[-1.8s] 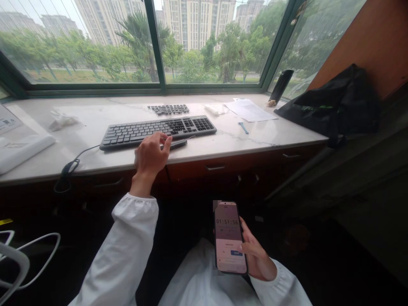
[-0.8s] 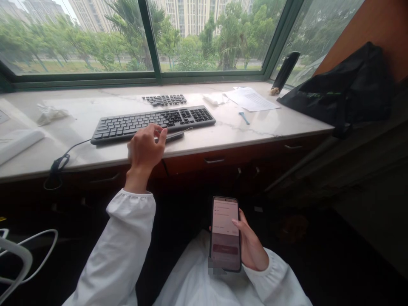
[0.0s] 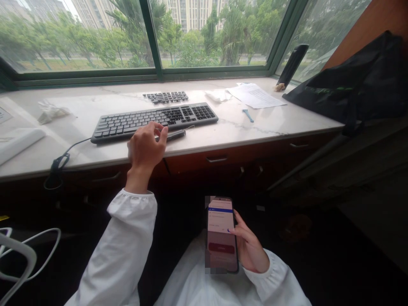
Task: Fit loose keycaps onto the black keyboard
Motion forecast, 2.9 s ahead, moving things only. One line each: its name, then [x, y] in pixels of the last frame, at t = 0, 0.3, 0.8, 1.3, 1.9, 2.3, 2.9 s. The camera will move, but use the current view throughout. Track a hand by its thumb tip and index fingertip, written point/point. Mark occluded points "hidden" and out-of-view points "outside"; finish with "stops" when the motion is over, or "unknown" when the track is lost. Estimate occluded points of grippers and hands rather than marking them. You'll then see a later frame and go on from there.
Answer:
right hand: [231, 226]/[227, 208] [238, 219]/[227, 206] [240, 215]/[217, 210] [237, 215]/[214, 211] [237, 213]/[215, 211] stops

